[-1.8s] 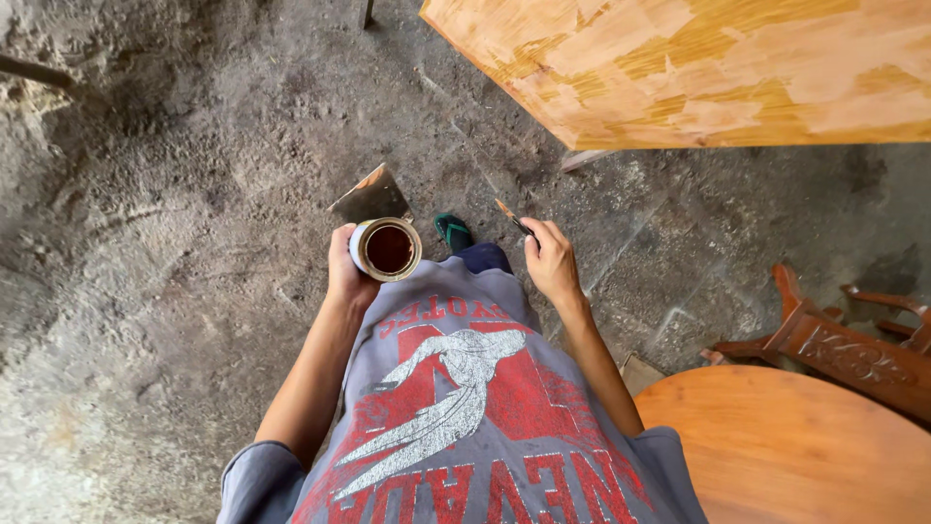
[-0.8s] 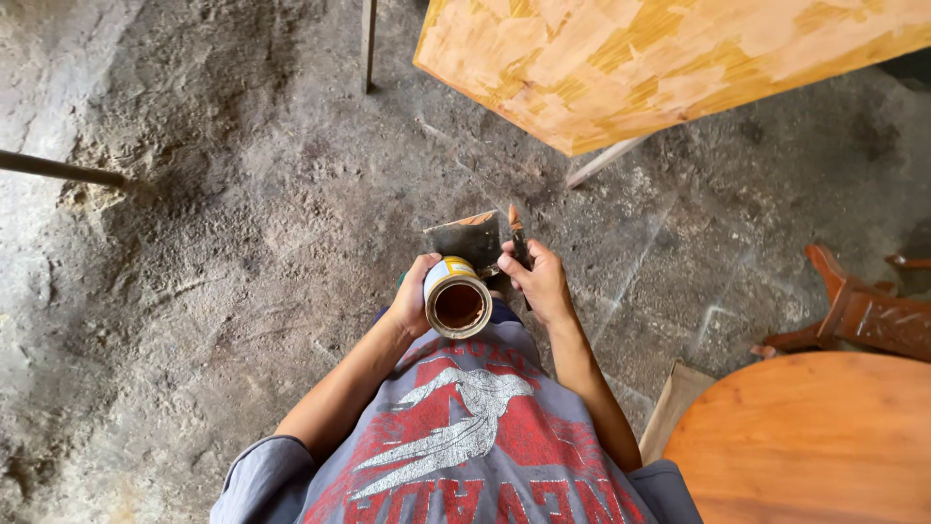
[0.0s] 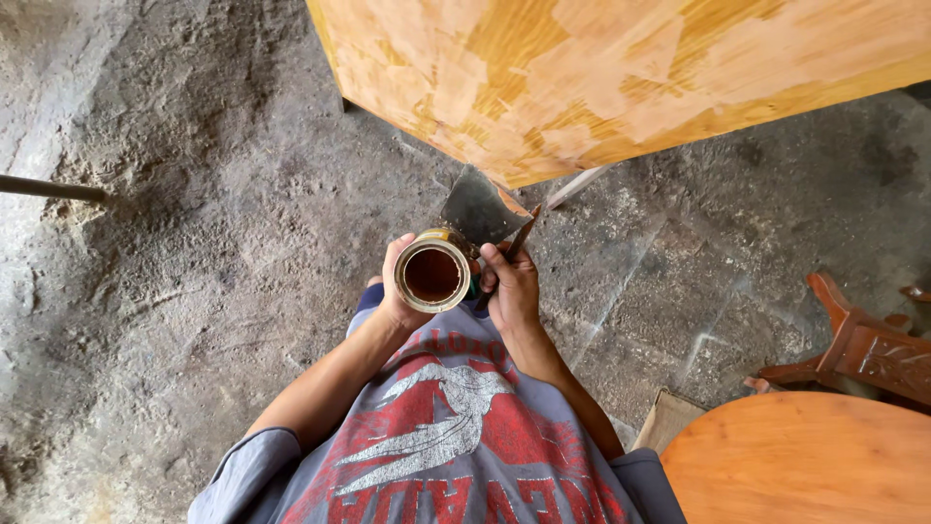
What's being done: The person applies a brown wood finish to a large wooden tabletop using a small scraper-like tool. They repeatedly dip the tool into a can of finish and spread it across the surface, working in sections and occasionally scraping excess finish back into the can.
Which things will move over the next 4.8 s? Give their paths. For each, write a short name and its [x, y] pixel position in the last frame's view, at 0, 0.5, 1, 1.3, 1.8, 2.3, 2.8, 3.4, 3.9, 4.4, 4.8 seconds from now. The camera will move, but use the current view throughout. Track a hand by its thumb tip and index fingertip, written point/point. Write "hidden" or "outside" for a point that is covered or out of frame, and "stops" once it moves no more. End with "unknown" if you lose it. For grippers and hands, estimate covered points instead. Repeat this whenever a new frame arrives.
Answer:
open white and yellow can of wood finish: [433, 271] [440, 263] [422, 263] [415, 248] [407, 251] [399, 267] [418, 252] [409, 244] [384, 237] [367, 241] [378, 237]
wide flat metal scraper: [482, 211] [493, 205] [483, 211] [485, 197] [442, 206] [440, 217] [429, 203] [403, 198] stops
narrow dark putty knife: [511, 252] [553, 258] [533, 260] [517, 262] [523, 253] [485, 235] [478, 255] [441, 259] [457, 250] [436, 242] [443, 240]
left hand: [411, 234]/[455, 241] [427, 217]/[468, 235] [415, 212]/[450, 235] [400, 205]/[442, 202] [396, 203]/[423, 217] [393, 212]/[419, 230] [389, 209]/[415, 219] [369, 207]/[394, 217] [360, 201]/[385, 206] [360, 195]/[378, 207] [368, 196]/[381, 203]
right hand: [488, 247]/[495, 249] [541, 249]/[544, 234] [511, 247]/[516, 239] [494, 244]/[497, 251] [523, 264]/[531, 254] [494, 250]/[502, 237] [490, 272]/[485, 258] [477, 288]/[438, 258] [474, 264]/[465, 239] [458, 249]/[441, 229] [471, 253]/[451, 234]

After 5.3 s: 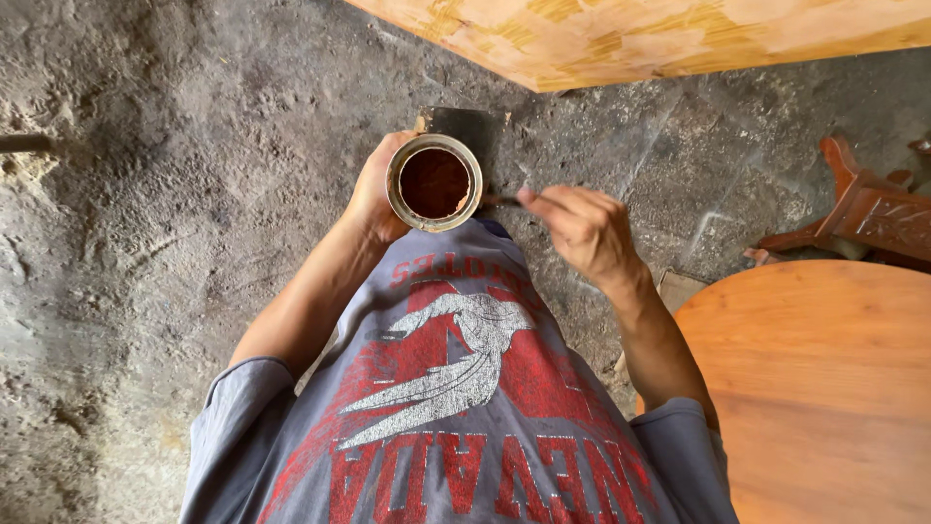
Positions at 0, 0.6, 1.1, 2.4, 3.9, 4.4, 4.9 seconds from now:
open white and yellow can of wood finish: [433, 183] [436, 191] [430, 191] [457, 218] [458, 182] [414, 150] [458, 170]
wide flat metal scraper: [465, 131] [474, 138] [473, 144] [487, 168] [445, 130] [395, 102] [447, 114]
narrow dark putty knife: [512, 201] [527, 202] [528, 209] [544, 189] [495, 203] [529, 223] [497, 203]
left hand: [417, 133]/[442, 146] [421, 136]/[445, 148] [423, 141]/[448, 156] [437, 168]/[468, 185] [413, 143]/[442, 150] [369, 125]/[412, 123] [410, 132]/[444, 134]
right hand: [547, 209]/[522, 192] [546, 216]/[532, 201] [547, 225]/[537, 214] [565, 187]/[566, 168] [511, 237]/[499, 208] [550, 249]/[541, 222] [516, 236]/[510, 208]

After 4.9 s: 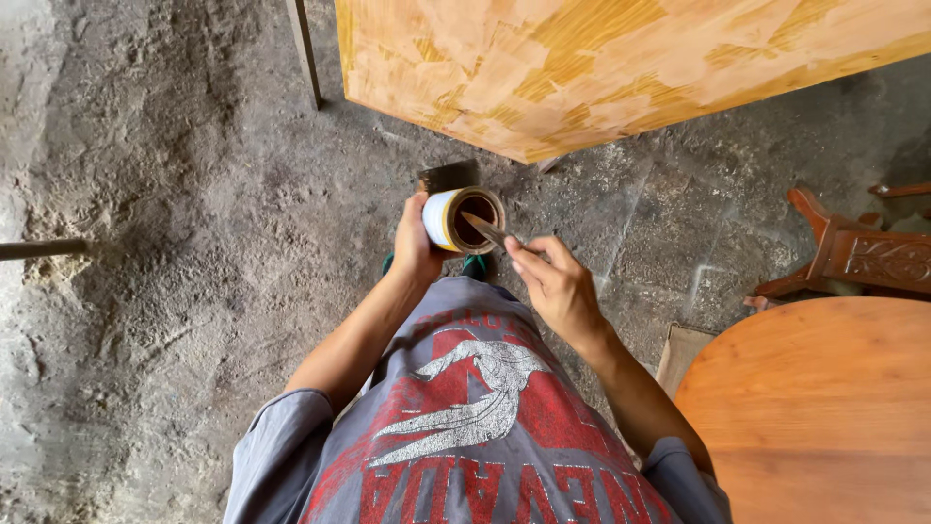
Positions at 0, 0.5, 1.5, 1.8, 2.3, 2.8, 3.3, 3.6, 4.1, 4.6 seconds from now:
open white and yellow can of wood finish: [463, 221] [450, 224] [459, 267] [488, 277] [468, 263] [450, 242] [451, 251] [438, 218] [501, 235] [489, 245]
wide flat metal scraper: [449, 176] [452, 176] [505, 211] [500, 221] [481, 207] [442, 193] [433, 202] [413, 180] [491, 189] [476, 211]
narrow dark putty knife: [500, 239] [543, 233] [554, 207] [546, 205] [548, 189] [524, 247] [478, 280] [503, 305] [607, 285] [626, 267]
left hand: [420, 193]/[448, 193] [418, 193]/[450, 193] [453, 225]/[483, 239] [466, 233]/[508, 244] [445, 215]/[490, 235] [418, 206]/[457, 212] [414, 210]/[441, 216] [399, 195]/[435, 195] [468, 204]/[504, 205] [459, 222]/[487, 225]
right hand: [520, 266]/[513, 242] [554, 251]/[548, 234] [544, 234]/[544, 220] [538, 227]/[532, 212] [539, 217]/[550, 180] [529, 276]/[538, 238] [480, 307]/[478, 278] [520, 329]/[517, 302] [597, 306]/[618, 269] [632, 291]/[632, 268]

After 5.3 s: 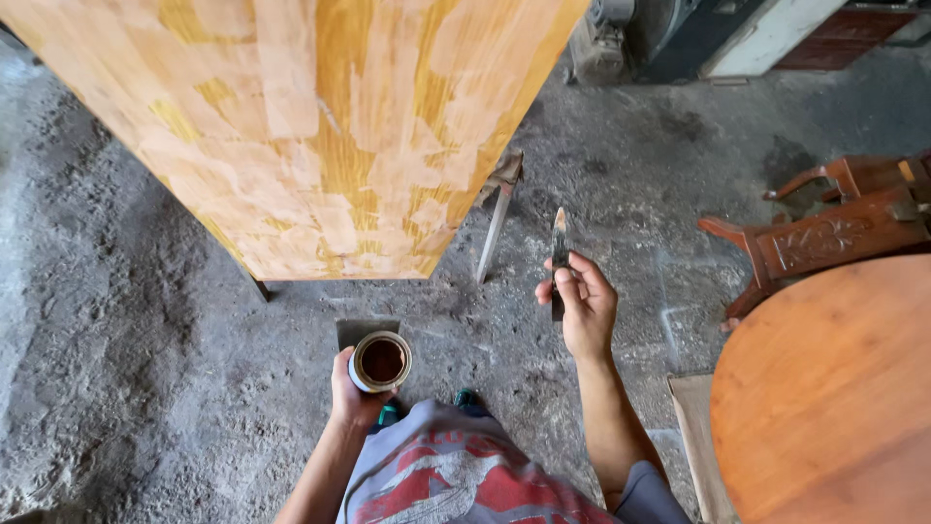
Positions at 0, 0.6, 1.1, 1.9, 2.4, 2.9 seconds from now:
open white and yellow can of wood finish: [380, 362] [382, 346] [389, 358] [370, 353] [339, 358] [351, 348]
wide flat metal scraper: [364, 330] [354, 305] [354, 323] [331, 330] [300, 330] [311, 316]
narrow dark putty knife: [560, 262] [395, 345] [438, 357] [429, 363] [415, 346] [407, 342]
left hand: [352, 350]/[383, 345] [337, 324]/[363, 319] [342, 342]/[365, 336] [325, 350]/[350, 340] [298, 351]/[324, 338] [301, 334]/[327, 329]
right hand: [563, 278]/[560, 260] [419, 367]/[393, 348] [449, 378]/[428, 360] [450, 378]/[429, 359] [438, 366]/[419, 349] [423, 355]/[411, 338]

